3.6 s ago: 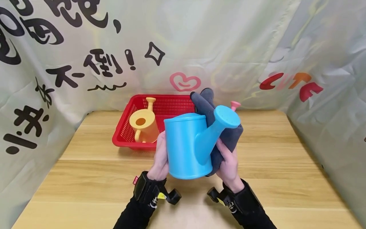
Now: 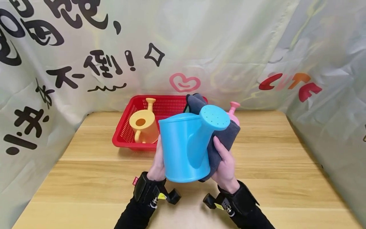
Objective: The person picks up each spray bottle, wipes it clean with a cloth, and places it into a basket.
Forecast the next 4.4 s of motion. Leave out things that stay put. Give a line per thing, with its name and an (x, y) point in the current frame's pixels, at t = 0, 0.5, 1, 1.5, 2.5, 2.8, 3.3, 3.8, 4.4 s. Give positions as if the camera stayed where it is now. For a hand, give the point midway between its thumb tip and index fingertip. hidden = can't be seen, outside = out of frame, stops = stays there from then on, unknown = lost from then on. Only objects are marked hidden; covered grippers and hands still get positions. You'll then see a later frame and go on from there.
blue watering can: (185, 147) (184, 147) (182, 141) (185, 145) (196, 121) (194, 119) (196, 119) (194, 117) (197, 118)
left hand: (172, 132) (169, 130) (168, 123) (172, 131) (183, 138) (192, 142) (197, 147) (197, 147) (195, 148)
right hand: (214, 133) (213, 134) (215, 131) (212, 132) (222, 129) (215, 136) (224, 131) (218, 135) (225, 128)

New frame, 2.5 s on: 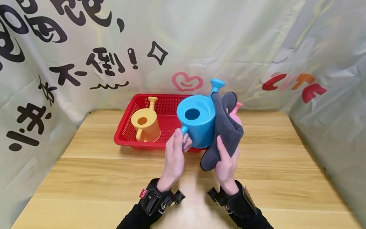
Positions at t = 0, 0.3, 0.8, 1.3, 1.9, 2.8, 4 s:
left hand: (185, 138) (194, 141) (199, 147) (200, 146) (197, 148) (197, 149) (197, 151)
right hand: (225, 129) (218, 136) (227, 131) (221, 135) (229, 128) stops

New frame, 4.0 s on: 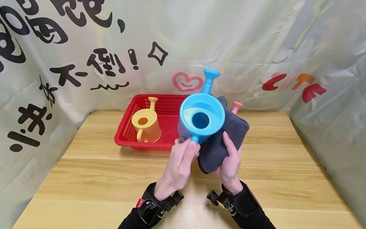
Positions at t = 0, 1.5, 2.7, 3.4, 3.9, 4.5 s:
blue watering can: (202, 118) (204, 120) (200, 117) (199, 117) (192, 114) (194, 115)
right hand: (227, 125) (233, 130) (224, 130) (225, 129) (218, 135) (225, 126)

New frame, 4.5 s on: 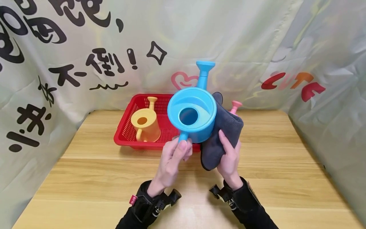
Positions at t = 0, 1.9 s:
blue watering can: (193, 114) (192, 135)
dark grey cloth: (222, 129) (221, 150)
left hand: (190, 150) (167, 126)
right hand: (224, 125) (220, 132)

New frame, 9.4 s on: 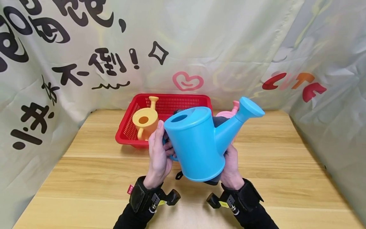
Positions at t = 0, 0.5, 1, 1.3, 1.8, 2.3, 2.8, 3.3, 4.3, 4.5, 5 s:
blue watering can: (196, 144) (193, 143) (191, 140) (178, 125) (177, 122) (174, 116) (185, 123) (187, 123) (209, 120) (208, 119) (205, 116)
dark grey cloth: hidden (225, 146) (224, 143) (211, 150) (211, 146) (217, 139) (219, 143) (220, 143) (239, 131) (239, 131) (230, 135)
left hand: (167, 131) (166, 127) (164, 126) (155, 120) (151, 125) (147, 126) (153, 127) (157, 128) (196, 144) (197, 144) (203, 146)

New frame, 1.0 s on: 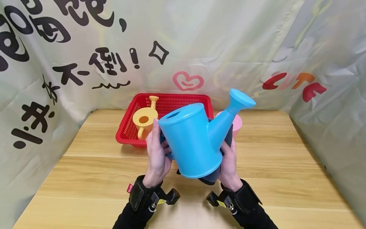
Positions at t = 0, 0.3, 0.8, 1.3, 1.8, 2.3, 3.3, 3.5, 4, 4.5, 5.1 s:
blue watering can: (192, 140) (178, 125) (177, 121) (174, 116) (185, 122) (187, 123) (209, 120) (208, 119) (205, 115) stops
dark grey cloth: (224, 143) (211, 150) (212, 145) (217, 138) (219, 143) (220, 143) (239, 131) (239, 131) (230, 134) stops
left hand: (164, 125) (155, 120) (152, 124) (147, 125) (154, 127) (157, 128) (196, 144) (197, 144) (203, 145) (205, 145) (205, 147)
right hand: (219, 131) (218, 129) (223, 128) (233, 123) (230, 123) (228, 122) (243, 120) (243, 120) (239, 121) stops

